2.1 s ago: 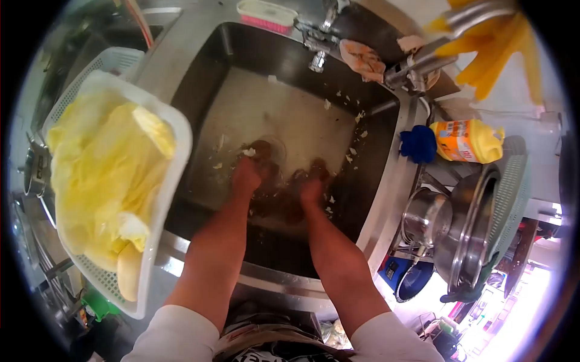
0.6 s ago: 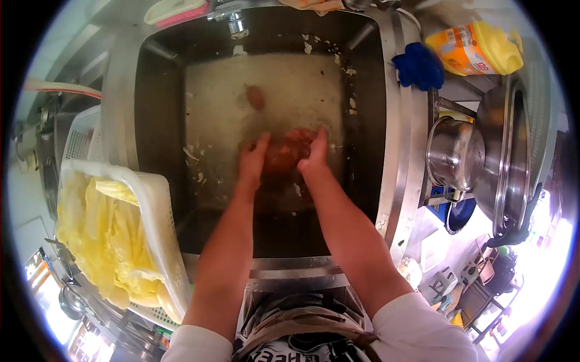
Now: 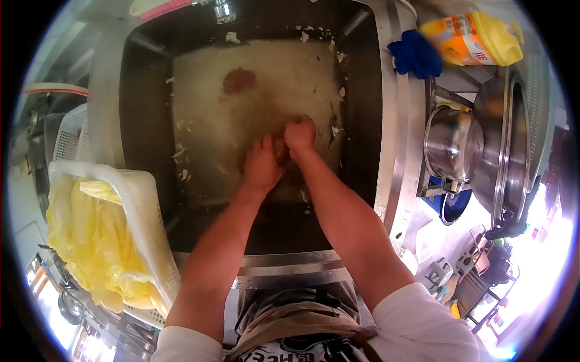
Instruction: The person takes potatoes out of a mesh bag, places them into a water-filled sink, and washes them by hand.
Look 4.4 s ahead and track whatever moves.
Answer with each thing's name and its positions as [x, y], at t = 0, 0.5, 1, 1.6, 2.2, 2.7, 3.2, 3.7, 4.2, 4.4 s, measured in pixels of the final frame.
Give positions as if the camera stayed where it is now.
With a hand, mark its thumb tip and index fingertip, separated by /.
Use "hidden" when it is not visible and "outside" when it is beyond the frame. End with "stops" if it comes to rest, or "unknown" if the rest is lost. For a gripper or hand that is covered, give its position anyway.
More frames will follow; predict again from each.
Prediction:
large oval red potato: [279, 151] [272, 150] [263, 151] [272, 168] [352, 198] [324, 186] [273, 154] [273, 162] [284, 156] [289, 146]
left hand: [278, 158]/[271, 143] [271, 166]/[267, 144] [271, 174]/[255, 137] [293, 188]/[274, 154] [357, 217]/[356, 174] [330, 209]/[320, 173] [270, 146]/[266, 142] [267, 145]/[268, 146] [276, 130]/[287, 141] [278, 143]/[282, 137]
right hand: [288, 121]/[289, 120] [277, 127]/[282, 133] [295, 114]/[296, 135] [300, 190]/[299, 175] [436, 247]/[422, 244] [479, 235]/[476, 228] [288, 157]/[292, 151] [278, 131]/[281, 131] [292, 123]/[291, 126] [296, 122]/[293, 124]

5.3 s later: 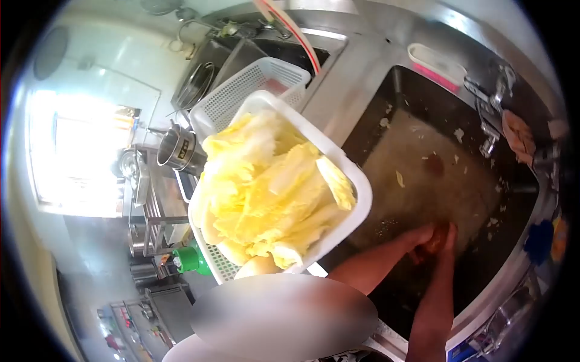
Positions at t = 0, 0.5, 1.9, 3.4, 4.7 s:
large oval red potato: [436, 241] hidden hidden [430, 223] [441, 234]
left hand: [441, 225]/[438, 242] [447, 212]/[450, 222] [420, 220]/[425, 220] [430, 231]/[429, 232] [448, 232]/[439, 219]
right hand: [451, 219]/[444, 216] [449, 222]/[440, 219] [414, 259]/[394, 258] [445, 200]/[438, 202] [462, 220]/[447, 216]

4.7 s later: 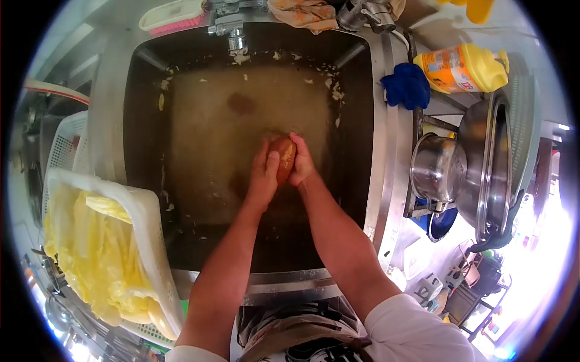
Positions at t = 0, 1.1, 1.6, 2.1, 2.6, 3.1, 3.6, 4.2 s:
large oval red potato: [283, 158] [285, 164] [281, 159] [280, 163] [280, 164] [283, 167] [277, 160] [260, 166]
left hand: [284, 153]/[272, 147] [284, 156]/[280, 152] [281, 162]/[275, 152] [280, 157]/[266, 151] [277, 165]/[280, 150] [281, 156]/[275, 159] [270, 149]/[275, 157] [262, 155]/[263, 145]
right hand: [294, 131]/[275, 139] [300, 136]/[292, 140] [290, 142]/[284, 145] [289, 139]/[285, 138] [296, 138]/[290, 138] [282, 140]/[280, 139] [279, 152]/[277, 155] [285, 153]/[284, 157]

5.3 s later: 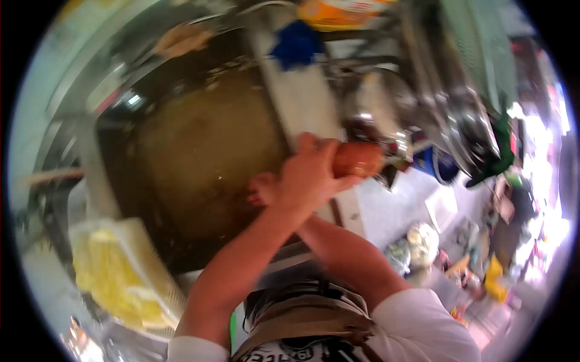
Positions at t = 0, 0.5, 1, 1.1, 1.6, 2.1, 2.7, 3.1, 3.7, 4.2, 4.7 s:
small round red potato: hidden hidden [221, 180] [225, 171] [226, 163] [218, 163] [219, 165] [221, 166] [227, 164] [228, 164] hidden
left hand: [353, 180]/[332, 144] [221, 184]/[217, 181] [212, 164]/[224, 166] [215, 160]/[226, 164] [222, 163]/[224, 165] [211, 156]/[219, 157] [205, 158]/[216, 166] [213, 157]/[224, 162] [221, 165]/[229, 165] [224, 164]/[232, 164] [230, 156]/[234, 161]
right hand: [253, 181]/[252, 183] [245, 191]/[248, 184] [210, 161]/[215, 161] [213, 161]/[218, 159] [224, 149]/[226, 154] [215, 172]/[221, 151] [218, 168]/[225, 152] [218, 153]/[219, 150] [226, 145]/[222, 151] [227, 147]/[224, 152] [231, 150]/[233, 154]

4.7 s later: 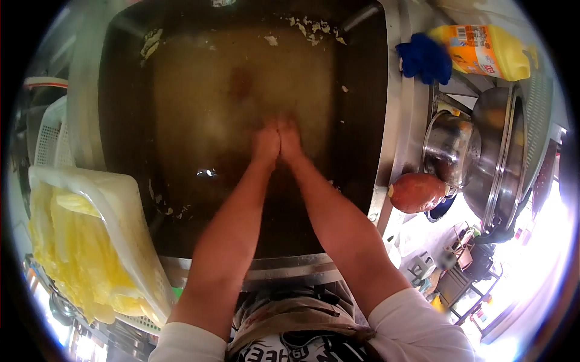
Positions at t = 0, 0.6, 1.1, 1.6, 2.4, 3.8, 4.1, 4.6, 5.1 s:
small round red potato: hidden hidden [282, 141] [281, 159] [267, 170] [269, 174] [251, 171] [281, 192] [405, 236]
left hand: [273, 124]/[271, 131] [277, 113]/[280, 115] [292, 129]/[291, 125] [291, 128]/[292, 140] [286, 146]/[272, 149] [275, 157]/[282, 169] [249, 151]/[253, 159] [294, 179]/[278, 166] [416, 242]/[402, 222]
right hand: [279, 118]/[274, 123] [280, 116]/[273, 124] [288, 125]/[274, 135] [299, 145]/[282, 139] [292, 186]/[286, 177] [286, 125]/[270, 136] [261, 148]/[258, 150] [306, 185]/[301, 170] [317, 209]/[321, 203]

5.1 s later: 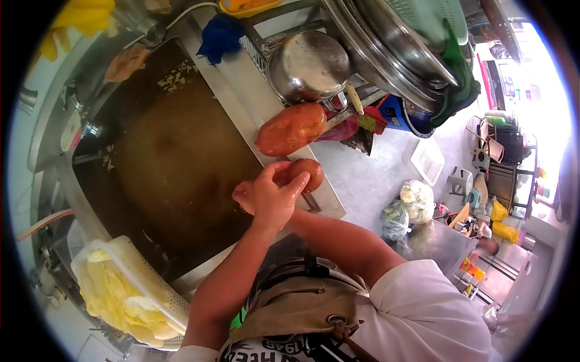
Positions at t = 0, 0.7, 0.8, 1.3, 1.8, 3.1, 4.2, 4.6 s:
small round red potato: [305, 175] [291, 187] stops
long reddish-brown potato: hidden hidden hidden [194, 192] [200, 189] [198, 191] [195, 183] [193, 174]
left hand: [306, 174]/[288, 166] [205, 202]/[198, 193] [205, 202]/[198, 195] [198, 201]/[201, 191] [208, 194]/[204, 188] [186, 185]/[200, 184] [190, 177]/[198, 169] [181, 172]/[192, 176]
right hand: [249, 196]/[251, 189] [226, 173]/[226, 174] [219, 174]/[219, 174] [180, 167]/[180, 168] [184, 166]/[186, 166] [185, 169]/[183, 174] [179, 158]/[178, 165] [181, 151]/[187, 157]

